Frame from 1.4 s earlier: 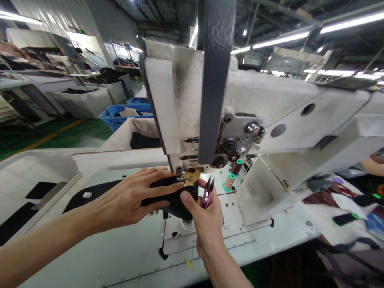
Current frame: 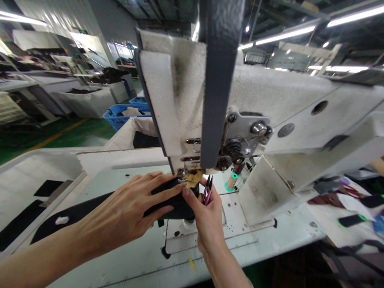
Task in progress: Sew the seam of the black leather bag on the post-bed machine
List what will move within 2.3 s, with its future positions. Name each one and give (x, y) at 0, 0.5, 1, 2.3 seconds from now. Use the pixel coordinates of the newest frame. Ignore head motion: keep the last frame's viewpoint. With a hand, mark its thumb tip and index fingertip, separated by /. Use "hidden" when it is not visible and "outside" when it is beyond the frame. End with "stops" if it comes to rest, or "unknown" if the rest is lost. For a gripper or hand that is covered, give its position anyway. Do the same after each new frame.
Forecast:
black leather bag: (125, 210) (142, 227) (163, 234) (182, 249)
pink thread snips: (207, 192) (213, 203) (185, 248) hidden
left hand: (163, 205)/(181, 188) (166, 213)/(185, 189) (170, 217)/(186, 186) (186, 218)/(186, 186)
right hand: (187, 188)/(197, 178) (199, 195)/(205, 191) (191, 223)/(180, 233) (226, 224)/(230, 210)

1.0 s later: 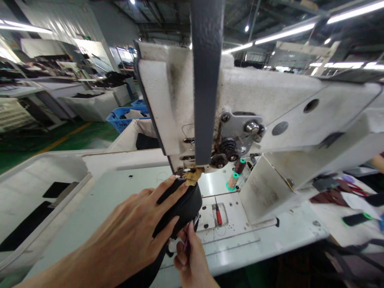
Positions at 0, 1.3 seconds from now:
black leather bag: (165, 232) (183, 245)
left hand: (171, 215)/(186, 185) (186, 216)/(186, 185)
right hand: (193, 221)/(182, 232) (227, 223)/(232, 210)

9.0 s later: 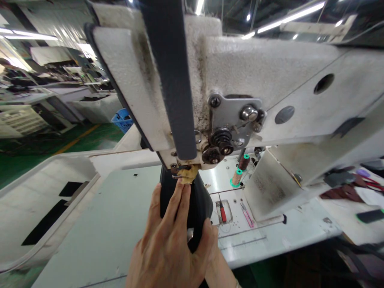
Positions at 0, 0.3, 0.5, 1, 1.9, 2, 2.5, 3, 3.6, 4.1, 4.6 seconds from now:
black leather bag: (191, 212) (190, 207) (191, 203) (191, 197) (190, 195) (190, 194) (190, 197) (187, 199) (181, 203) stops
left hand: (202, 222)/(190, 185) (201, 213)/(192, 183) (201, 208)/(191, 180) (199, 199)/(193, 176) (198, 195)/(190, 177) (198, 193)/(190, 178) unknown

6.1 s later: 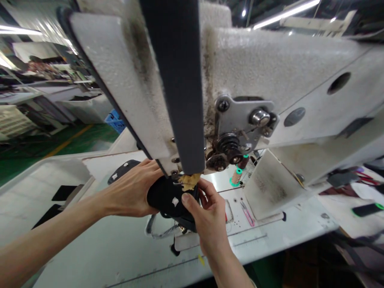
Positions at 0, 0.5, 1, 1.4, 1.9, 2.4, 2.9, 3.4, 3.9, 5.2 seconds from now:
black leather bag: (157, 194) (149, 198) (136, 203) (144, 209) (140, 204) (131, 207) (129, 210) (133, 211) (128, 211) (131, 240)
left hand: (160, 194)/(173, 176) (154, 208)/(165, 174) (140, 218)/(143, 166) (169, 220)/(183, 191) (165, 211)/(182, 190) (168, 213)/(183, 188) (169, 205)/(182, 186) (167, 204)/(182, 184) (163, 202)/(186, 192) (171, 215)/(188, 191)
right hand: (186, 196)/(192, 178) (187, 197)/(194, 179) (192, 199)/(198, 189) (188, 204)/(197, 184) (189, 205)/(197, 184) (192, 209)/(198, 189) (192, 202)/(198, 183) (194, 199)/(201, 180) (194, 194)/(200, 181) (204, 204)/(206, 191)

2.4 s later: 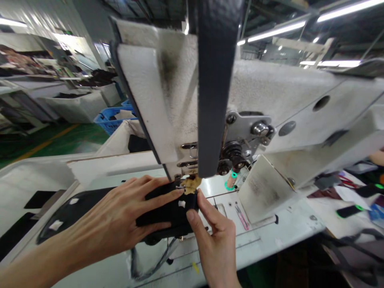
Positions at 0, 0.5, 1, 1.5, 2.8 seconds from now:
black leather bag: (129, 212) (126, 215) (131, 217) (126, 217) (126, 248)
left hand: (166, 218)/(182, 193) (166, 210)/(181, 190) (165, 209)/(181, 189) (161, 207)/(185, 197) (170, 220)/(187, 195)
right hand: (190, 214)/(196, 193) (191, 206)/(196, 187) (193, 203)/(199, 184) (193, 199)/(199, 186) (201, 208)/(203, 196)

